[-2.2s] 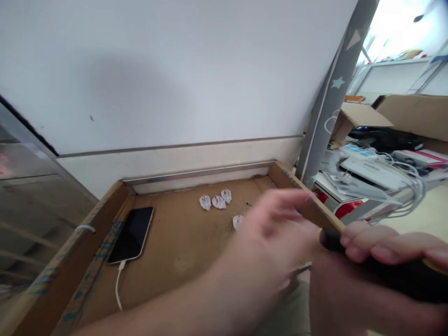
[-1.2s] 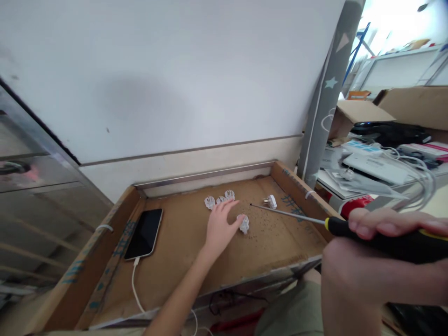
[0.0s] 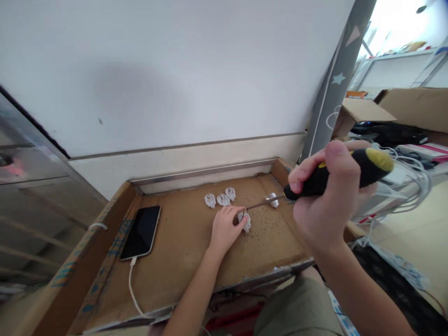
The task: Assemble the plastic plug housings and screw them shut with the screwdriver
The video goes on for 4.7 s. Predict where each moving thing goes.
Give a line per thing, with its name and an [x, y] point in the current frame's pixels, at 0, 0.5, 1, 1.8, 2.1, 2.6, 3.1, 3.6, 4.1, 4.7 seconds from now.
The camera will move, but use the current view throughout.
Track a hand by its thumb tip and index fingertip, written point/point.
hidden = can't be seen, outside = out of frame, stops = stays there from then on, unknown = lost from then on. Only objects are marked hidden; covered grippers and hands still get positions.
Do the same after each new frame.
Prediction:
black and yellow screwdriver: [293, 191] [289, 199] [288, 205] [283, 196] [283, 196] [288, 194] [284, 196] [274, 193] [281, 187] [273, 185]
left hand: [247, 218]/[247, 210] [245, 216]/[245, 215] [245, 219]/[245, 217] stops
right hand: [330, 143]/[326, 166] [332, 155]/[323, 176] [320, 168]/[316, 185] [313, 157]/[309, 175] [316, 152]/[313, 171] [324, 155]/[318, 172] [313, 160]/[310, 174] [291, 156]/[291, 169] [302, 147]/[300, 162] [288, 146]/[289, 159]

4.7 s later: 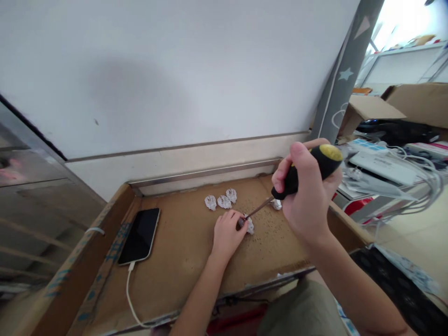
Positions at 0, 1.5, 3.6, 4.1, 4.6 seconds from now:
black and yellow screwdriver: [279, 191] [270, 187] [250, 170] [248, 175] [250, 175]
right hand: [296, 148]/[297, 162] [295, 139]/[282, 149] [237, 161]/[232, 141] [251, 167]/[234, 151] [234, 163]/[241, 145]

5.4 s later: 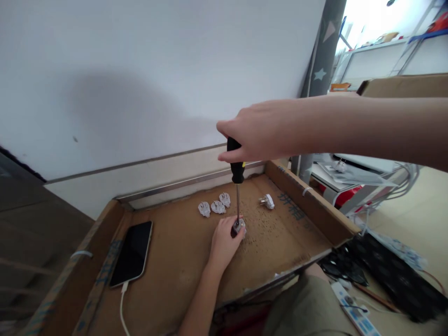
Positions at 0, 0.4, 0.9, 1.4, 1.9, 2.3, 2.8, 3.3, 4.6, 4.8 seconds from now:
black and yellow screwdriver: [238, 176] [234, 181] [236, 176] [236, 183] [237, 181] [234, 188] [235, 190] [235, 189] [233, 186] [237, 184]
right hand: [223, 166]/[227, 143] [221, 170]/[221, 146] [235, 167]/[228, 145] [232, 171]/[225, 150] [217, 172]/[224, 143] [232, 182]/[215, 157] [230, 180]/[226, 157] [215, 173]/[225, 150] [216, 178]/[212, 160] [218, 171]/[223, 141]

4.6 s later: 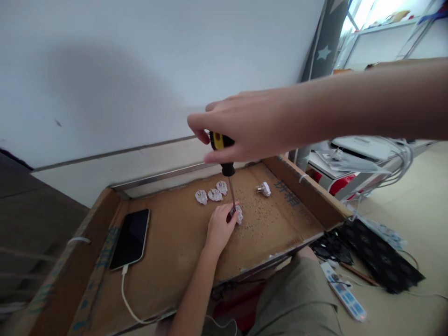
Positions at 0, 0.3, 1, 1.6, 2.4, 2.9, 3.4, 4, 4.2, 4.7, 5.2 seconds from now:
black and yellow screwdriver: [228, 169] [232, 167] [233, 170] [233, 171] [230, 168] [234, 169] [229, 172] [246, 167] [244, 170] [243, 164] [242, 159]
left hand: [237, 212]/[238, 203] [239, 214]/[239, 204] [238, 215]/[238, 203] [238, 215]/[237, 204] [238, 215]/[237, 204] [243, 220]/[239, 204] [241, 214]/[240, 205] [239, 214]/[239, 204] stops
right hand: [209, 160]/[205, 142] [212, 152]/[217, 122] unknown

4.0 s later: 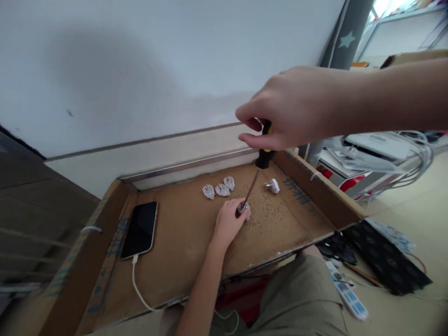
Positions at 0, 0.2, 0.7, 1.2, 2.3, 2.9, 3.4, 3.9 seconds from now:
black and yellow screwdriver: [262, 161] [262, 164] [259, 158] [257, 153] [250, 152] [243, 159] [244, 167] [244, 170]
right hand: [242, 140]/[254, 128] [233, 146]/[248, 127] unknown

